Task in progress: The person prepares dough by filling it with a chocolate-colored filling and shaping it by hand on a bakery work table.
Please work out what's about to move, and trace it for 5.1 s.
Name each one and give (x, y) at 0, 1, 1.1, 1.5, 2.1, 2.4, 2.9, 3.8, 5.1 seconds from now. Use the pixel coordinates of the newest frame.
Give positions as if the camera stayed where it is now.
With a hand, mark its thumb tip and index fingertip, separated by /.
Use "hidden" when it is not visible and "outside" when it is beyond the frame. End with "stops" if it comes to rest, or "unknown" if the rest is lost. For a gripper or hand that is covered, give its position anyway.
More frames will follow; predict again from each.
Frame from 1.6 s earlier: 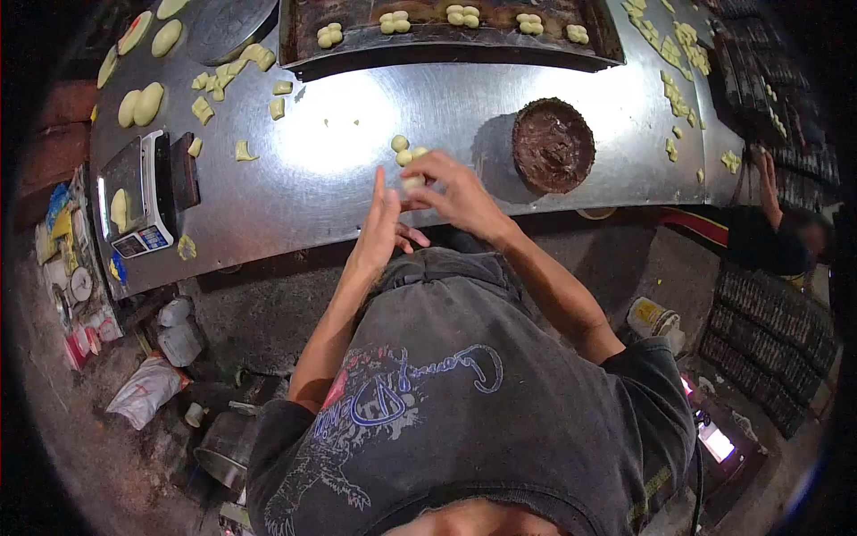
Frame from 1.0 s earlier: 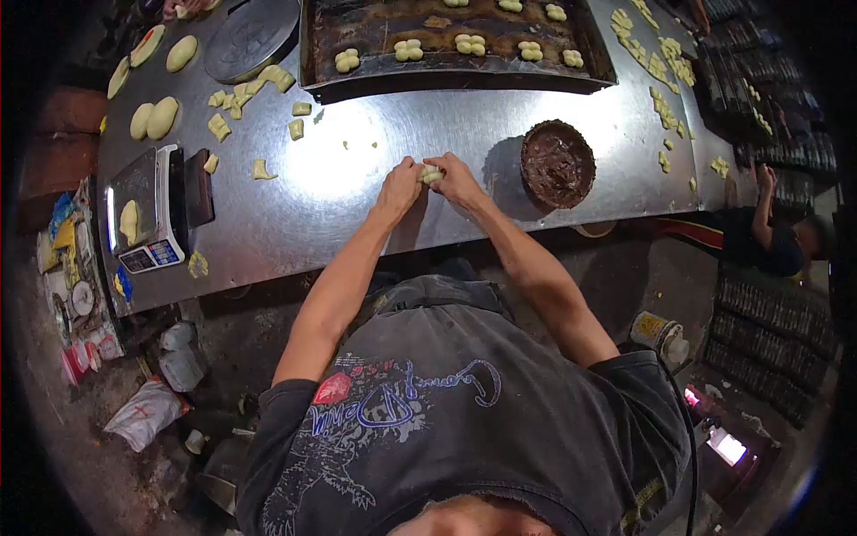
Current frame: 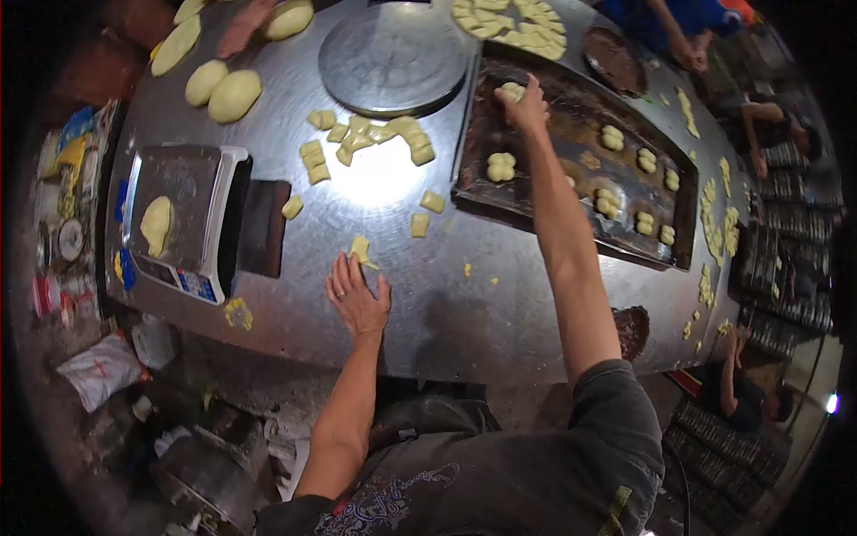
small yellow dough piece: (422, 154) (450, 323) (464, 359) (469, 355) (545, 392) (580, 374) (615, 353) (588, 418) (619, 424)
small yellow dough piece: (416, 139) (438, 319) (444, 327) (461, 352) stops
small yellow dough piece: (406, 127) (422, 310) (441, 343) (450, 344) (442, 338) stops
small yellow dough piece: (392, 129) (404, 296) (428, 341) (441, 335) (427, 335) stops
left hand: (380, 277)/(352, 255) (381, 281)/(353, 259) (381, 282)/(355, 259) (439, 333)/(431, 303) (566, 368)/(574, 338) (634, 454)/(646, 421) (603, 353)/(588, 347) (594, 428)/(595, 406) (622, 405)/(613, 408)
right hand: (493, 92)/(530, 75) (423, 307)/(415, 295) (445, 353)/(438, 334) (466, 365)/(475, 344) (544, 403)/(545, 388) (615, 420)/(618, 402) (613, 361)/(619, 349) (594, 412)/(583, 409) (610, 427)/(616, 425)

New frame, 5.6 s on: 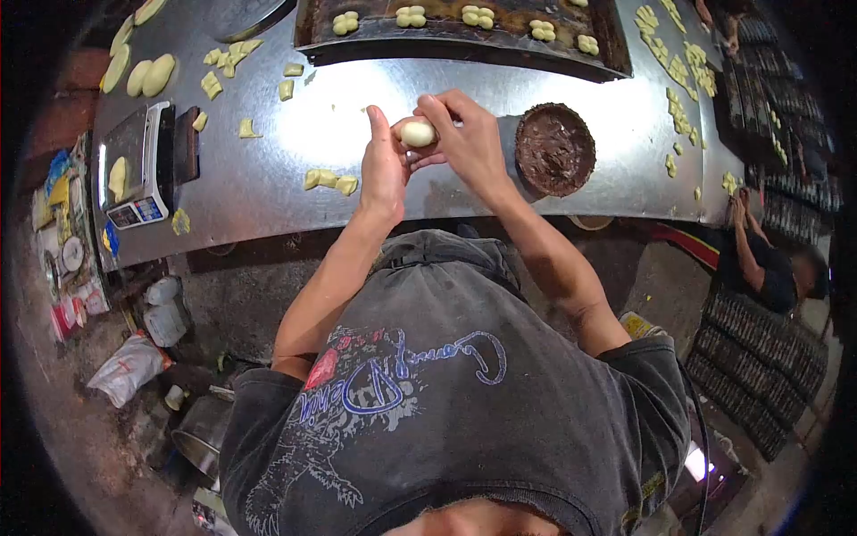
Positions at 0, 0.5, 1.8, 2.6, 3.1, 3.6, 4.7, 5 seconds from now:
small yellow dough piece: (416, 133) (399, 138) (407, 147) stops
small yellow dough piece: (345, 185) (345, 185) (483, 178) (506, 108) (348, 147) (305, 165) (437, 167) (400, 121)
left hand: (362, 110)/(433, 118) (295, 192)/(311, 187) (515, 205)/(515, 125) (499, 130)/(497, 121) (325, 143)/(340, 153) (291, 141)/(321, 145) (395, 136)/(448, 177) (360, 174)/(368, 172)
right hand: (419, 116)/(421, 109) (370, 172)/(371, 152) (501, 162)/(494, 141) (541, 122)/(521, 97) (333, 144)/(339, 139) (285, 191)/(294, 171) (431, 171)/(430, 150) (392, 127)/(397, 112)

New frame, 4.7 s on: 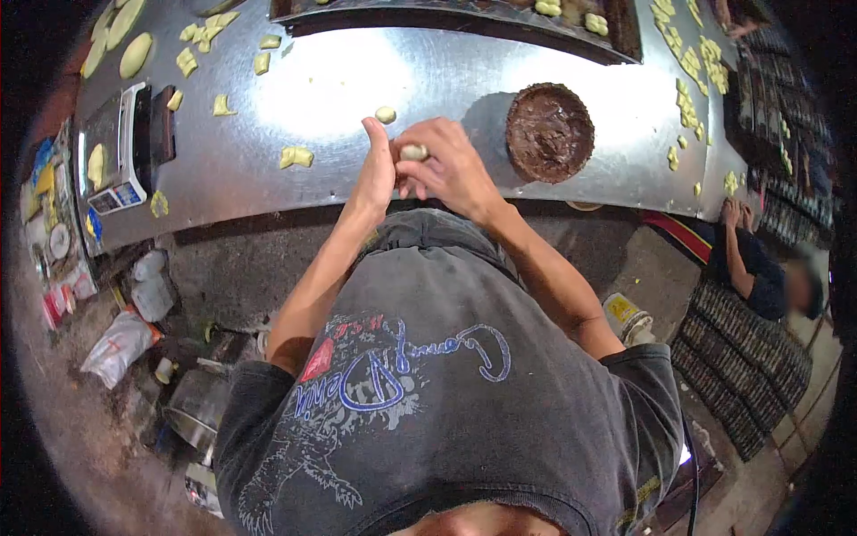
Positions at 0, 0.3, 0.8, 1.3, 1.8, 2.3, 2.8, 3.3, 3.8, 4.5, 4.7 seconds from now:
small yellow dough piece: (414, 153) (380, 96) (384, 108) (388, 119) stops
small yellow dough piece: (303, 157) (303, 157) (303, 157) (364, 183) (343, 142) (505, 147) (522, 127) (350, 117) (261, 168) (381, 159) (391, 151)
left hand: (366, 121)/(426, 164) (331, 159)/(343, 154) (251, 178)/(259, 167) (293, 182)/(291, 157) (308, 151)/(339, 89) (498, 170)/(485, 120) (511, 138)/(509, 130) (341, 131)/(347, 113) (234, 159)/(261, 166) (354, 144)/(389, 137) (375, 123)/(417, 143)
right hand: (406, 160)/(406, 135) (370, 104)/(377, 87) (331, 149)/(327, 119) (355, 191)/(349, 180) (326, 155)/(337, 131) (513, 146)/(510, 140) (559, 120)/(536, 114) (346, 142)/(353, 138) (243, 210)/(241, 193) (377, 162)/(380, 153) (399, 155)/(412, 135)

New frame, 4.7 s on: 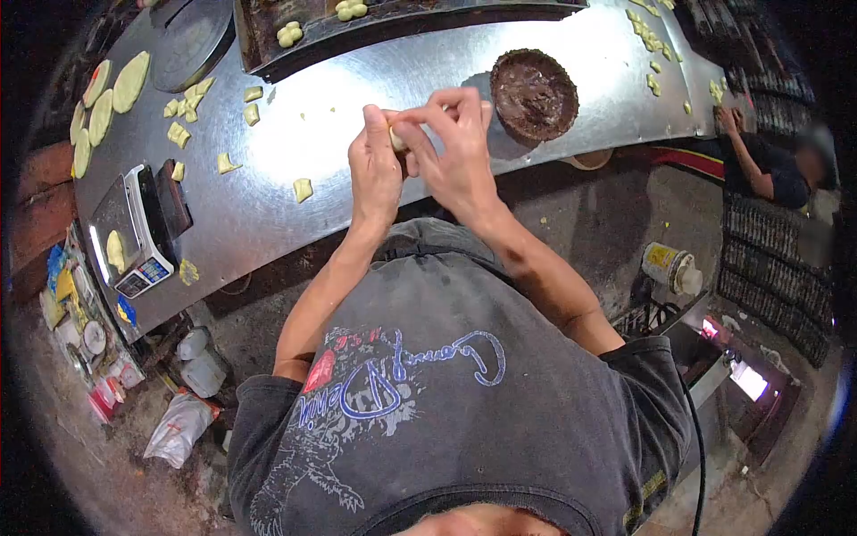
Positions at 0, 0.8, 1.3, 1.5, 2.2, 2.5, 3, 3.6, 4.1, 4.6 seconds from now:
small yellow dough piece: (303, 190) (303, 190) (300, 190) (275, 214) (415, 150) (495, 125) (509, 99) (363, 137) (322, 141) (366, 145)
left hand: (376, 110)/(418, 121) (359, 166)/(367, 167) (243, 247)/(251, 233) (231, 257)/(243, 239) (401, 175)/(418, 132) (465, 95)/(477, 88) (483, 87)/(492, 101) (323, 138)/(339, 129) (311, 168)/(304, 138) (354, 146)/(341, 102)
right hand: (407, 130)/(412, 109) (403, 142)/(404, 125) (292, 198)/(286, 181) (264, 221)/(259, 215) (387, 152)/(380, 137) (508, 108)/(504, 106) (523, 81)/(514, 87) (375, 110)/(362, 109) (325, 148)/(324, 143) (356, 160)/(358, 146)

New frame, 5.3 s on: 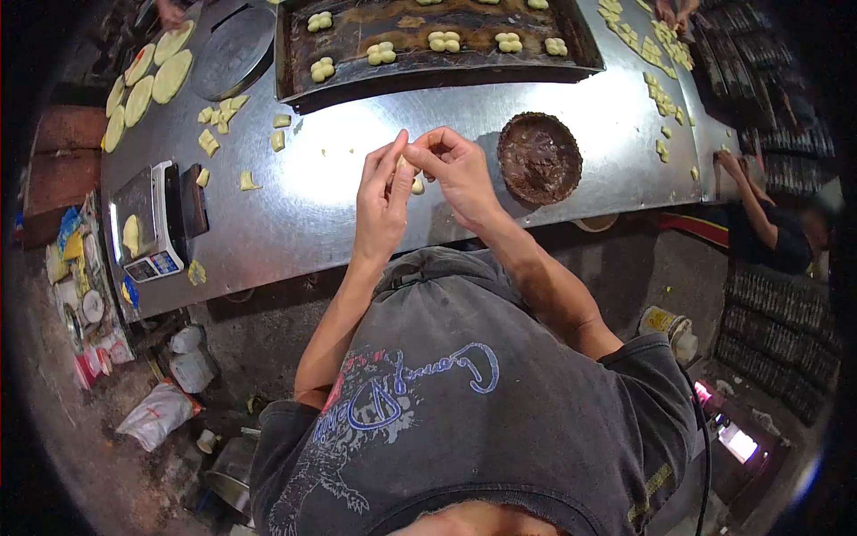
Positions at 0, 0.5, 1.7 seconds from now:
small yellow dough piece: (408, 161) (378, 183) hidden
left hand: (404, 162)/(411, 141) (341, 167)/(402, 180) (327, 161)/(319, 143)
right hand: (410, 154)/(409, 156) (375, 162)/(383, 168) (387, 199)/(393, 168)

